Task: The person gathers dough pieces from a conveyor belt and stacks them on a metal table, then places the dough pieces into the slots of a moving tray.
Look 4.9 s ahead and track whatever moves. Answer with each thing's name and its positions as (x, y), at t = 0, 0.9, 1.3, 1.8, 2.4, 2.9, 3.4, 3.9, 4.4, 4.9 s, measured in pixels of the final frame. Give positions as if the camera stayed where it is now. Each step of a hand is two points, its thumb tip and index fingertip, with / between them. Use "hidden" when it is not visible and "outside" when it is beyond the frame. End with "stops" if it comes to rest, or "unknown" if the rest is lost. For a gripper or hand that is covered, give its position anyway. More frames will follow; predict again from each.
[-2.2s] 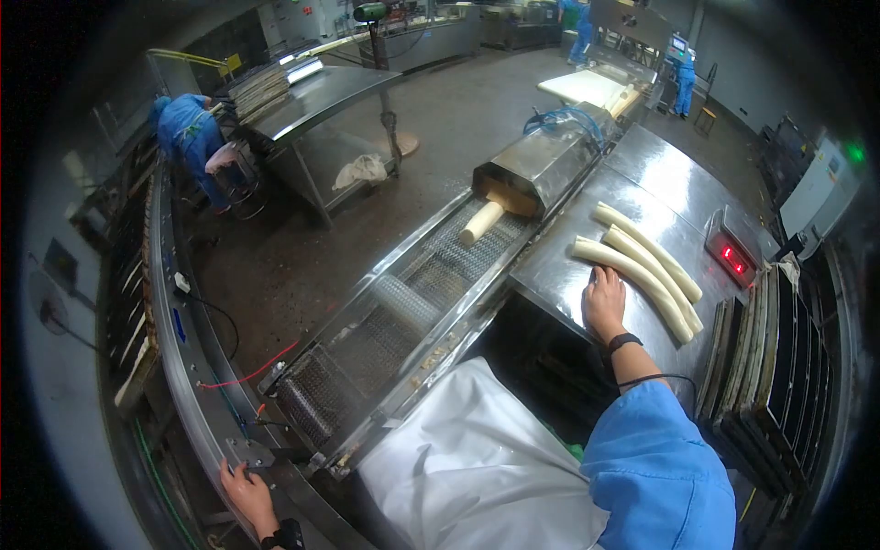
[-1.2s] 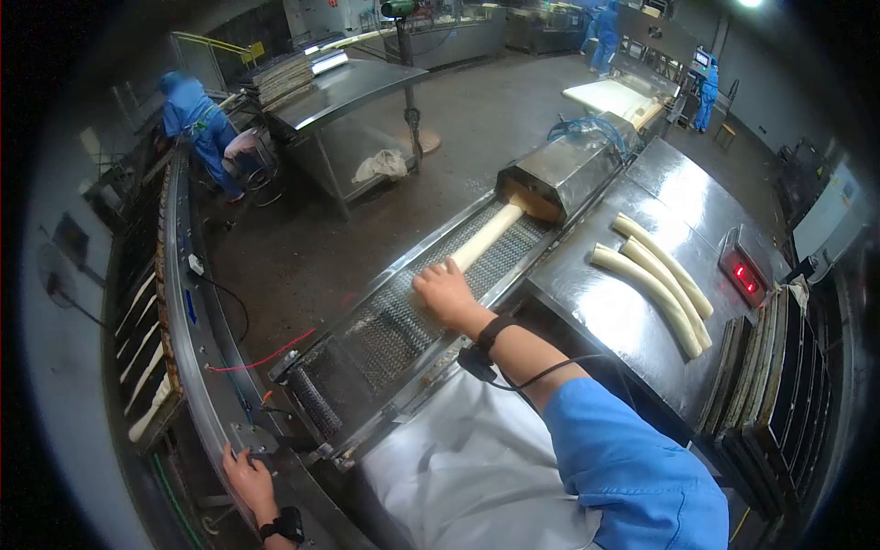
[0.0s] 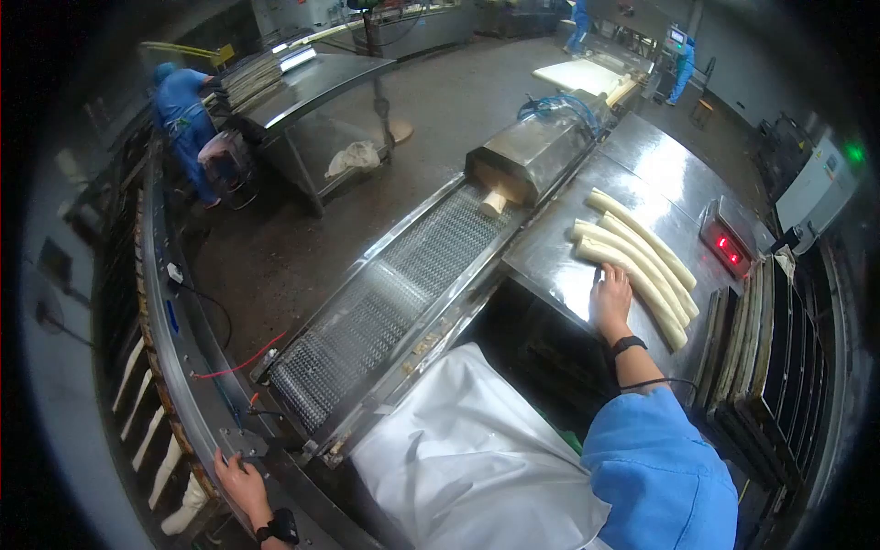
bunch of dough logs: (649, 256) (649, 256) (649, 256) (649, 256) (635, 251) (620, 272) (565, 299) (242, 544) outside outside
dough log: (641, 283) (641, 283) (641, 283) (641, 283) (641, 283) (617, 286) (545, 316) outside outside outside
dough log: (494, 202) (463, 225) (450, 243) (517, 192) (625, 139) stops
dough log: hidden hidden hidden hidden (458, 216) (458, 216) (458, 216) (458, 216) (458, 216) (352, 268)
left hand: (243, 469)/(235, 460) (243, 469)/(236, 460) (244, 470)/(236, 461) (242, 470)/(236, 461) (251, 471)/(244, 461) (562, 347)/(541, 332) (568, 340)/(568, 332) outside/(229, 539) outside outside
right hand: (600, 282)/(603, 266) (452, 247)/(444, 229) (443, 253)/(437, 246) (533, 182)/(531, 164) (661, 257)/(676, 255) (637, 276)/(656, 278) (586, 314)/(576, 304) (257, 528)/(229, 487) (276, 381)/(258, 361) (280, 336)/(272, 323)

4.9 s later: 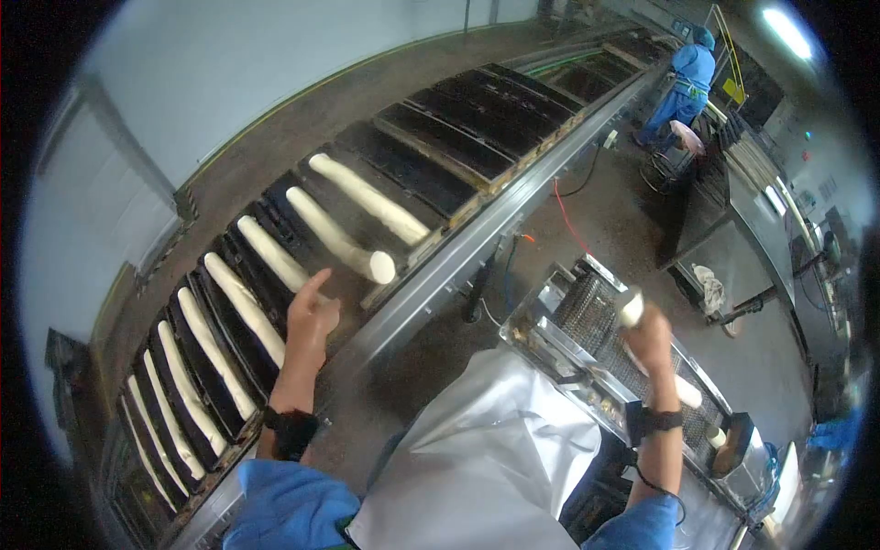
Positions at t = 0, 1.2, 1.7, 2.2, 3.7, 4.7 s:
dough log: (652, 351) (378, 189) hidden hidden hidden hidden
dough log: (716, 437) (722, 383) (714, 372) (703, 357) (470, 133) (412, 114)
dough log: hidden hidden hidden (759, 404) (722, 386) (417, 136)
left hand: (331, 307)/(325, 273) (416, 215)/(400, 196) unknown
right hand: (630, 324)/(638, 311) (698, 365)/(700, 360) unknown

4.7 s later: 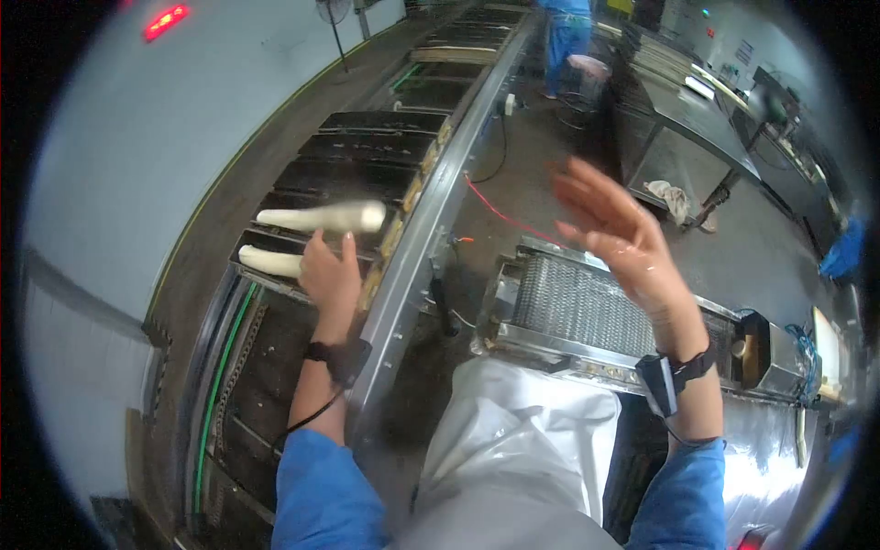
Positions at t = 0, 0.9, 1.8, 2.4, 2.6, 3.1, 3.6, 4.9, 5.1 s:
dough log: (286, 265) (319, 243) (314, 248) (293, 261) (288, 271) (287, 289) (287, 286) (273, 317) (267, 324)
dough log: (740, 348) (720, 341) (695, 336) (632, 201) (426, 118) (328, 201) stops
dough log: hidden hidden hidden hidden hidden (731, 346) (729, 359) (368, 132) (368, 132)
left hand: (344, 237)/(315, 232) (343, 209)/(338, 203) (323, 210)/(326, 205) (328, 225)/(326, 221) (321, 235)/(320, 231) (311, 256)/(311, 250) (316, 255)/(316, 249) (290, 300)/(293, 291) (281, 311)/(283, 301)
right hand: (587, 239)/(578, 164) (693, 352)/(712, 330) (656, 335)/(657, 327) (674, 172)/(658, 164) (629, 100)/(605, 54) (661, 311)/(673, 285) (702, 346)/(707, 338) (729, 347)/(749, 343) (738, 345)/(760, 326)

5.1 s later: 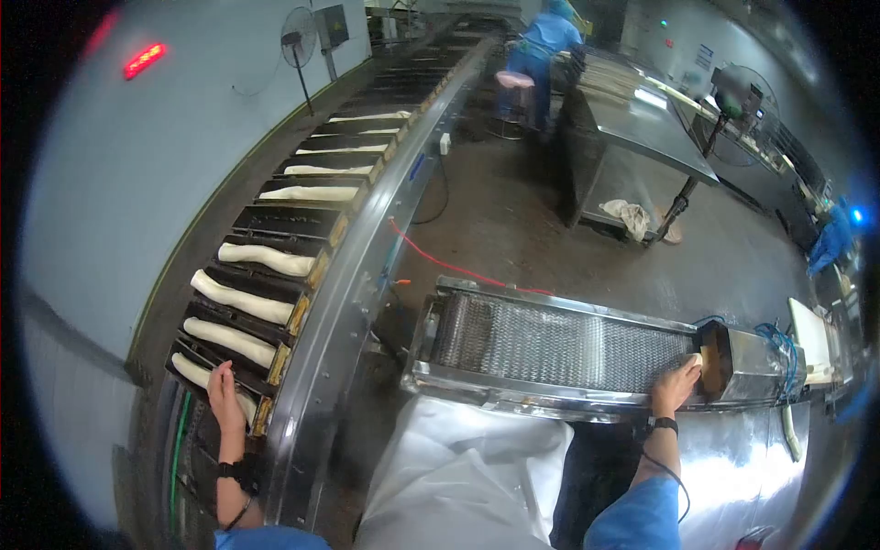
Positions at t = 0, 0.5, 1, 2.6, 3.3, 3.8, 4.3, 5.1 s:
dough log: (213, 382) (184, 384) (184, 384) (184, 384) hidden hidden hidden hidden
dough log: (231, 340) (231, 340) (231, 340) (200, 299) hidden hidden hidden hidden
dough log: (242, 300) (242, 300) (204, 314) (237, 274) hidden hidden hidden hidden
dough log: (694, 362) (688, 353) (675, 318) (287, 206) hidden hidden hidden hidden
dough log: hidden hidden hidden (722, 219) (722, 219) (722, 219) (722, 219) (688, 187)
left hand: (226, 371)/(228, 362) (231, 277)/(230, 274) (191, 277)/(199, 291) (218, 329)/(208, 301) unknown
right hand: (673, 376)/(697, 355) (671, 355)/(674, 343) (691, 274)/(691, 265) (713, 378)/(727, 376) unknown

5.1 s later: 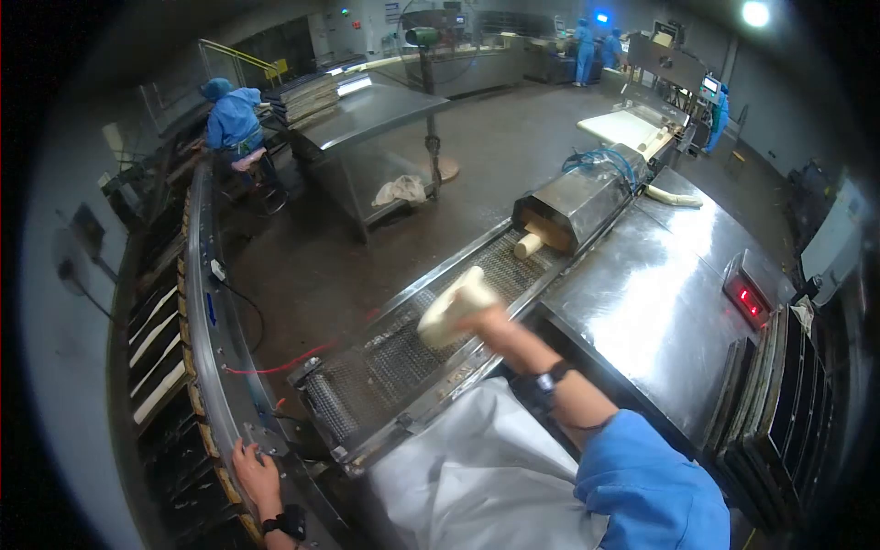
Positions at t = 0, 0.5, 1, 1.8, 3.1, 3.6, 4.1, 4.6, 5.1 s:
dough log: (457, 305) (637, 289) (637, 289) (637, 289) (624, 292) (640, 281) (655, 270) (649, 268) (630, 279)
dough log: (528, 246) (528, 246) (528, 246) (544, 293) (616, 299) (620, 289) (627, 285) (623, 281) (614, 288)
dough log: hidden hidden hidden hidden (504, 266) (504, 266) (504, 266) (488, 295) (383, 381)
left hand: (262, 459)/(254, 450) (262, 459)/(255, 450) (263, 459)/(254, 448) (263, 460)/(254, 449) (263, 457)/(257, 449) (267, 458)/(258, 448) (370, 354)/(356, 341) (463, 346)/(448, 323) (350, 399)/(365, 399)
right hand: (459, 326)/(457, 301) (638, 342)/(640, 337) (524, 302)/(522, 279) (581, 304)/(588, 287) (640, 360)/(653, 327) (641, 352)/(655, 333) (638, 348)/(649, 323) (632, 345)/(643, 317) (631, 345)/(642, 320)

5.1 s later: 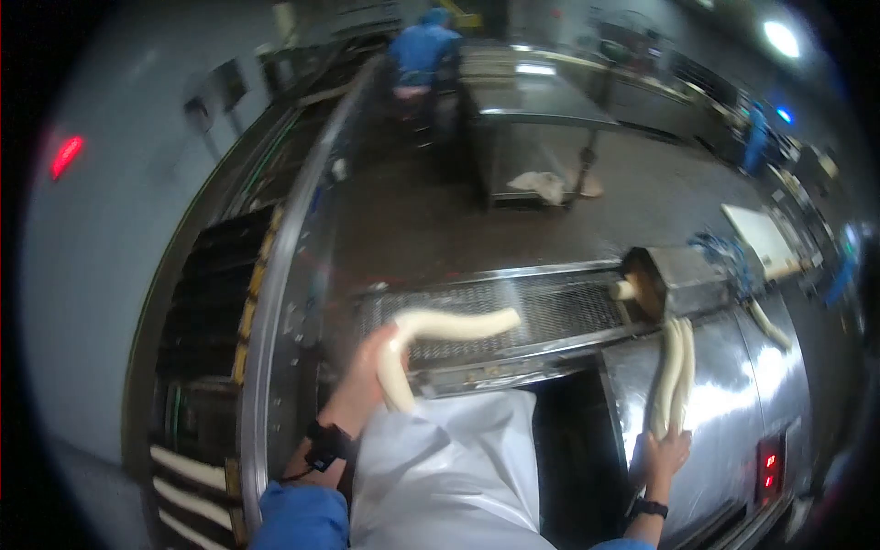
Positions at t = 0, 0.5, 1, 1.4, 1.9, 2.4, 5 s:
dough log: (685, 374) (652, 390) (616, 383) (381, 299) (231, 325) (231, 325) hidden
dough log: (668, 375) (640, 388) (608, 388) (377, 316) (185, 365) (185, 365) hidden
dough log: (419, 326) (184, 410) (196, 429) (199, 411) (198, 394) (200, 396) hidden
dough log: (623, 290) (623, 290) (623, 290) (623, 290) (623, 290) (429, 305) hidden
dough log: hidden hidden hidden hidden hidden (520, 337) (448, 342)
left hand: (386, 328)/(399, 336) (205, 397)/(203, 396) (215, 412)/(213, 422) (229, 385)/(220, 392) (232, 370)/(221, 375) (237, 372)/(224, 374) (222, 470)/(206, 460)
right hand: (651, 438)/(675, 421) (638, 433)/(666, 416) (621, 409)/(648, 391) (492, 280)/(475, 275) (390, 317)/(383, 294) (410, 296)/(415, 282) (419, 357)/(423, 344)

